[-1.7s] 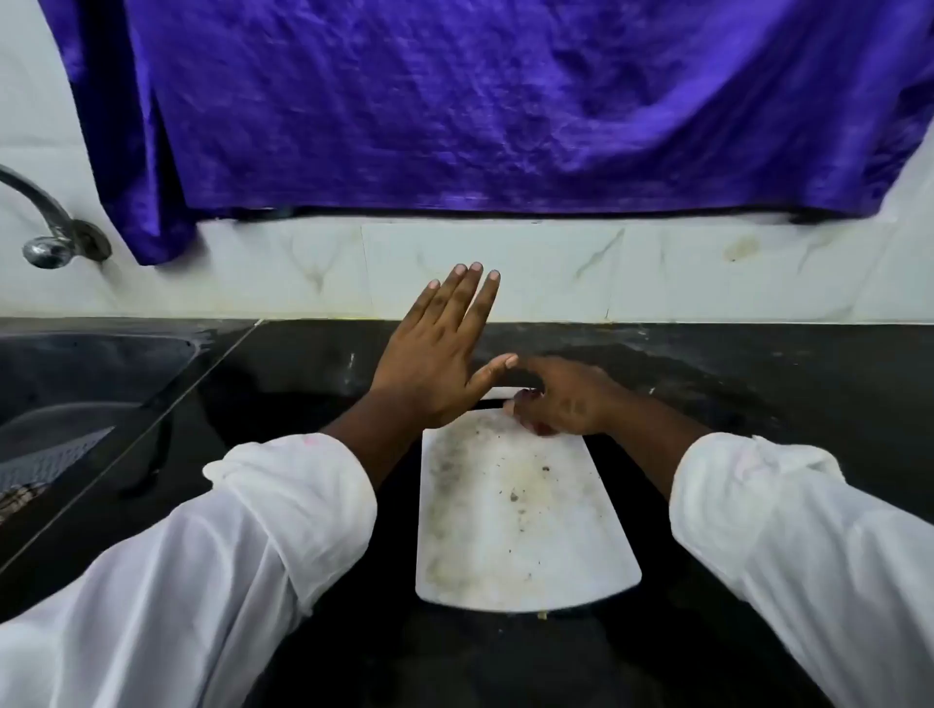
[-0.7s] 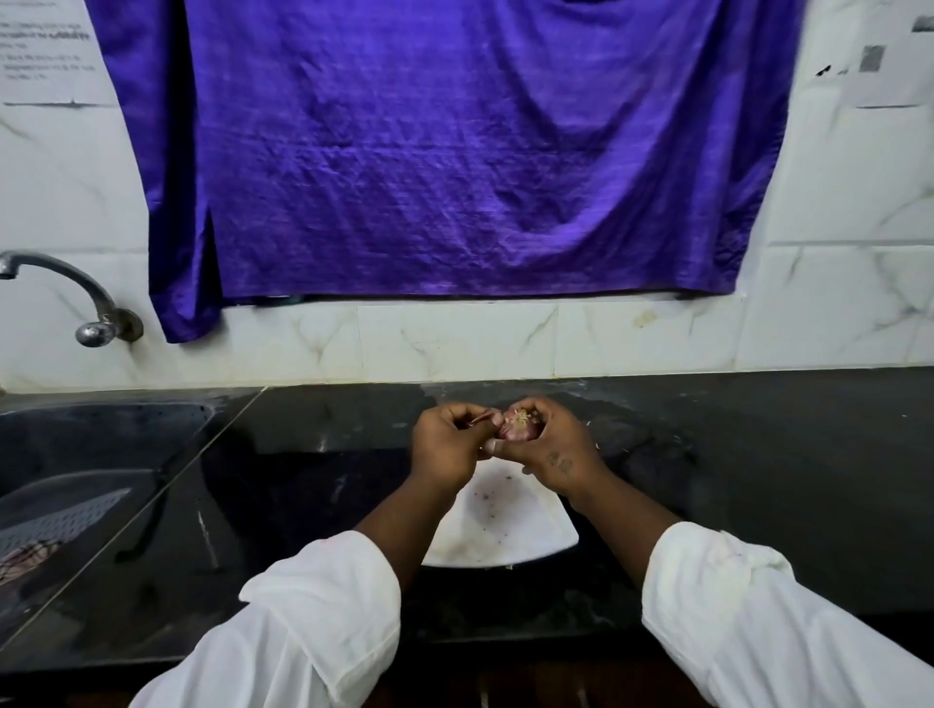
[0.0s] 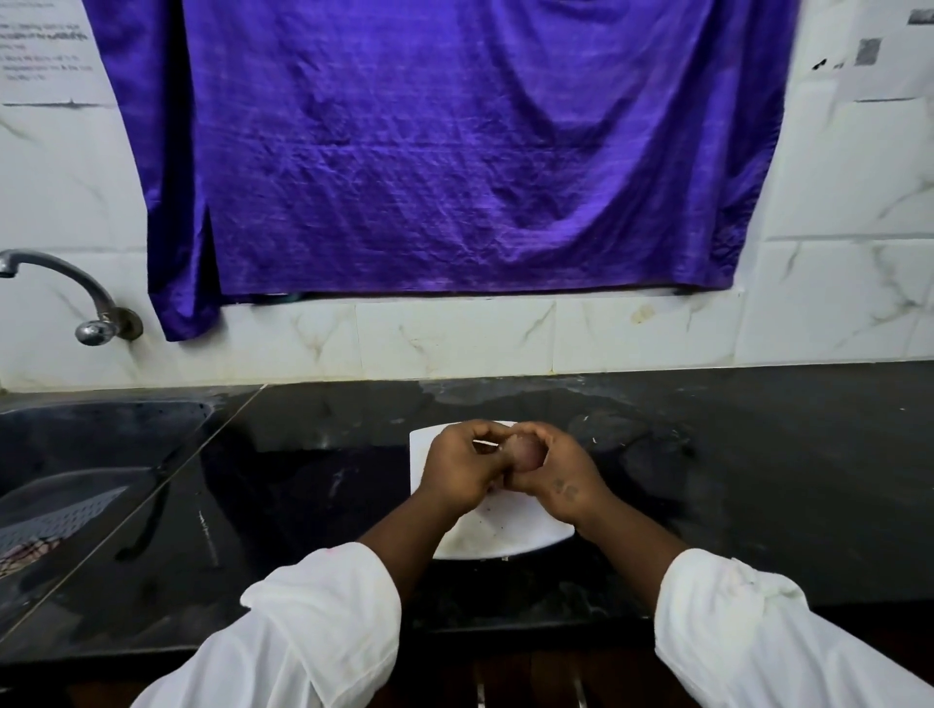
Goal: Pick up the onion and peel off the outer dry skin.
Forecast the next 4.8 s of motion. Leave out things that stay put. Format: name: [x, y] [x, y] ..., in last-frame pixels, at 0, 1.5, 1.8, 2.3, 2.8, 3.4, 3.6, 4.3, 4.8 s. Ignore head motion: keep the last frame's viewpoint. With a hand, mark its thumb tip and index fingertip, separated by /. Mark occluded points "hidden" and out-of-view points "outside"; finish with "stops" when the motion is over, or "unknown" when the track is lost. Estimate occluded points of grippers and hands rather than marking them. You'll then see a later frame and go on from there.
small red onion: [522, 453] [504, 461] [518, 445] [536, 440] [541, 444] [522, 461] stops
dry reddish onion skin: hidden hidden [472, 496] [474, 517] [493, 504] [481, 527] stops
left hand: [518, 451]/[517, 439] [475, 452]/[479, 459] [485, 465]/[488, 477] [495, 497]/[487, 506] [484, 496]/[484, 476] [492, 476]/[504, 466] [512, 492]/[512, 452] [517, 491]/[509, 446] [517, 474]/[517, 440]
right hand: [495, 488]/[508, 440] [492, 495]/[500, 454] [510, 468]/[517, 436] [534, 425]/[529, 436] [536, 426]/[537, 437] [519, 439]/[517, 458] [515, 443]/[509, 460] [515, 453]/[521, 456] [531, 453]/[515, 451]

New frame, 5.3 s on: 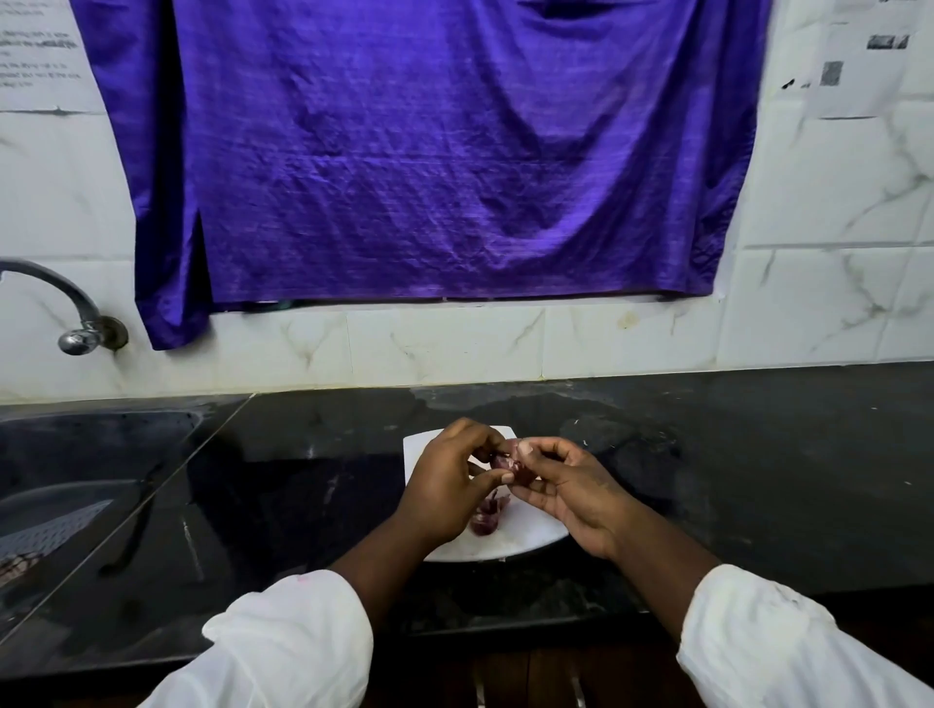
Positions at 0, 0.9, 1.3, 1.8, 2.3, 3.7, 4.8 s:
small red onion: [512, 464] [531, 446] [518, 461] stops
left hand: [508, 475]/[506, 452] [461, 485]/[466, 482] [488, 449]/[494, 439] [501, 455]/[504, 456] [491, 450]/[486, 453] [490, 470]/[500, 460] [483, 465]/[488, 473]
right hand: [519, 446]/[515, 446] [539, 427]/[526, 436] [508, 478]/[518, 440] [510, 489]/[512, 443] [505, 489]/[502, 437] [499, 481]/[504, 444] [502, 486]/[504, 431]

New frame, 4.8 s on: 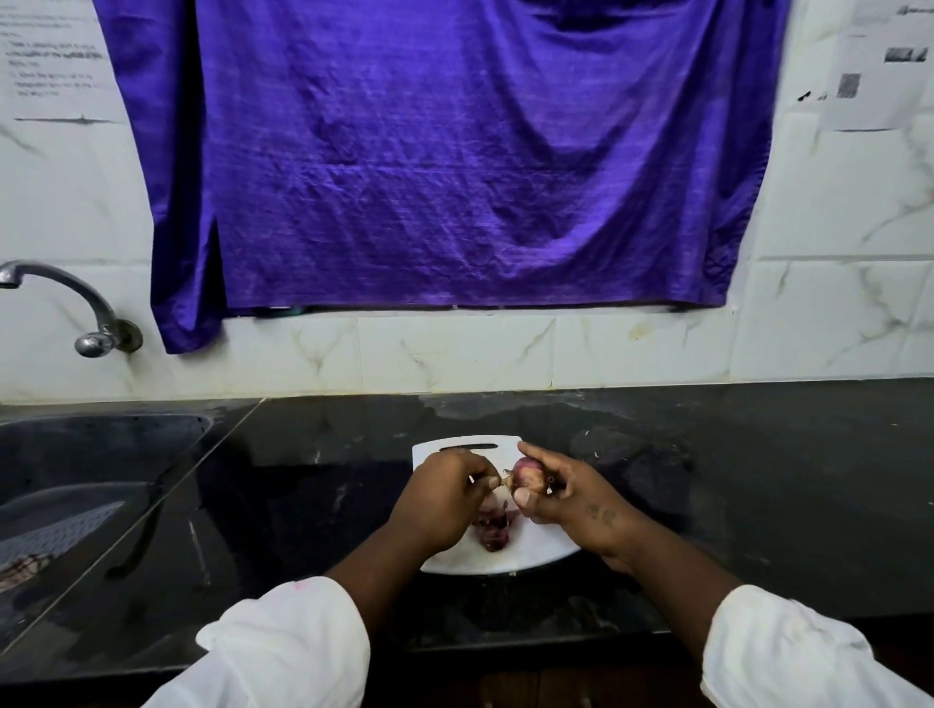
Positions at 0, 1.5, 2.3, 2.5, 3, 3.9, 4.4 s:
left hand: [495, 476]/[499, 484] [519, 478]/[509, 480] [523, 474]/[510, 478] [522, 481]/[509, 485] [508, 474]/[499, 484] [505, 470]/[507, 464] [509, 475]/[510, 476]

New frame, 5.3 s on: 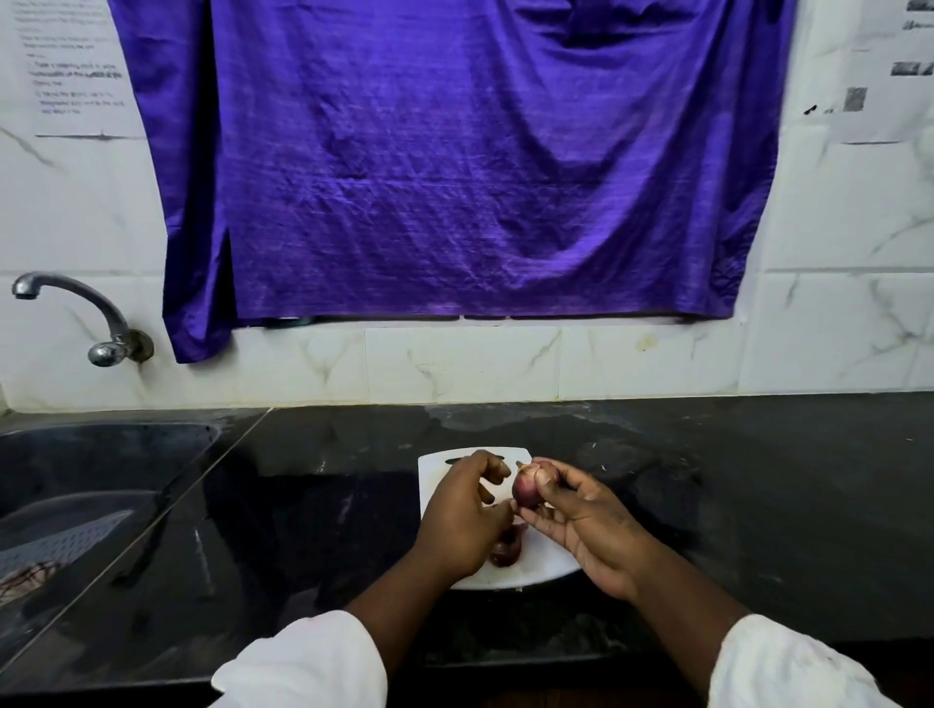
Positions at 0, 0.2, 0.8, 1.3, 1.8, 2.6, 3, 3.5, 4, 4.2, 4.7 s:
small red onion: [533, 486] [532, 487] [531, 475] [532, 480] [546, 470] [534, 483] stops
left hand: [512, 502]/[508, 478] [527, 503]/[526, 469] [519, 493]/[513, 474] [521, 498]/[515, 490] [508, 508]/[502, 506] [519, 476]/[526, 465] [522, 490]/[518, 480] [521, 488]/[516, 480] stops
right hand: [536, 478]/[529, 465] [541, 469]/[522, 464] [537, 461]/[516, 462] [535, 467]/[518, 466] [564, 454]/[543, 456] [540, 470]/[524, 466] [535, 482]/[536, 463] stops

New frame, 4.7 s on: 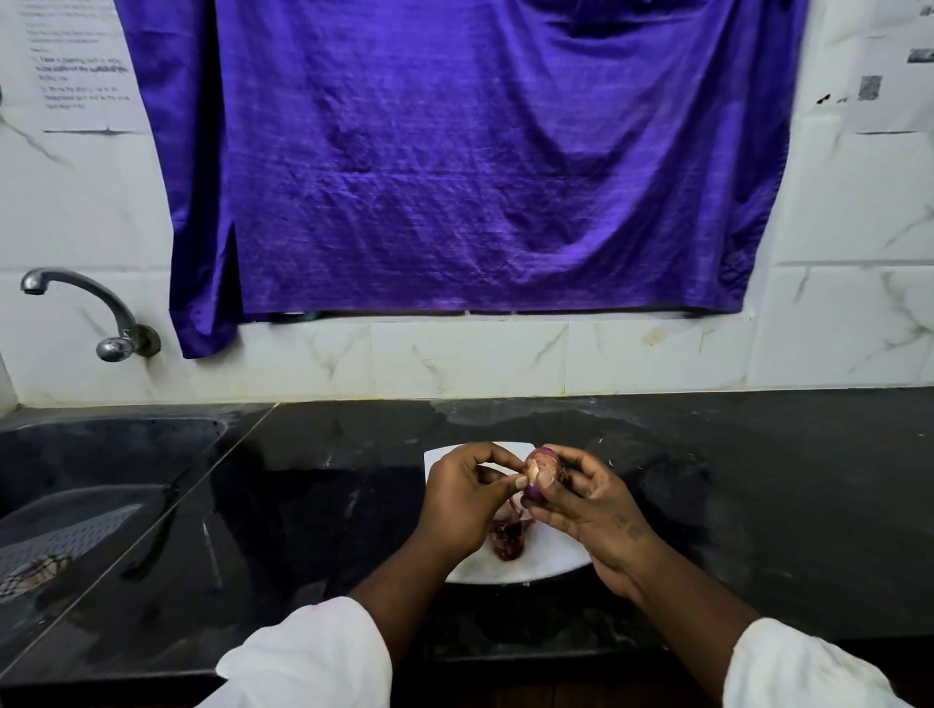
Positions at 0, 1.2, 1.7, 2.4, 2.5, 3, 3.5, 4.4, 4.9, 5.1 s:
small red onion: [543, 474] [539, 467] [540, 466] [554, 455] [553, 456] [534, 469] [539, 466] [544, 462] [537, 474] [545, 457]
left hand: [522, 480]/[519, 471] [523, 479]/[523, 467] [524, 478]/[526, 464] [515, 507]/[517, 515] [504, 510]/[510, 516] [524, 482]/[516, 463] [525, 478]/[520, 466] [528, 478]/[522, 464] [517, 481]/[513, 486] [529, 502]/[525, 503]
right hand: [537, 477]/[542, 452] [538, 460]/[533, 453] [541, 460]/[536, 451] [563, 444]/[555, 447] [564, 442]/[549, 446] [541, 462]/[532, 449] [538, 465]/[545, 447] [545, 459]/[552, 446] [542, 462]/[540, 457] [561, 438]/[549, 446]

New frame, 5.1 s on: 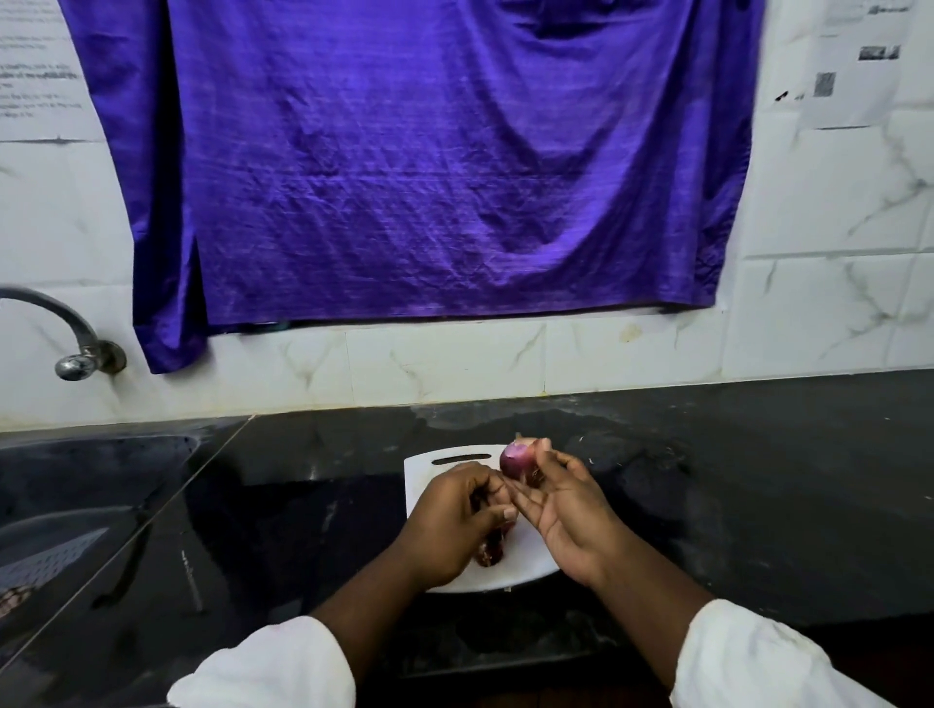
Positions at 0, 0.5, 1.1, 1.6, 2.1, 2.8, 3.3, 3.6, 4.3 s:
small red onion: [522, 460] [514, 484] [515, 495] [518, 490] [515, 499] [526, 485] stops
left hand: [507, 506]/[502, 508] [511, 492]/[503, 465] [505, 497]/[499, 494] [502, 489]/[502, 472] [504, 501]/[499, 490] [488, 511]/[499, 501] [517, 506]/[507, 483] [511, 509]/[498, 503] [508, 492]/[510, 490]
right hand: [537, 440]/[526, 448] [526, 463]/[512, 468] [507, 473]/[511, 487] [515, 458]/[511, 477] [508, 468]/[506, 484] [531, 459]/[514, 477] [521, 460]/[497, 478] [523, 454]/[500, 469] [518, 463]/[502, 473]

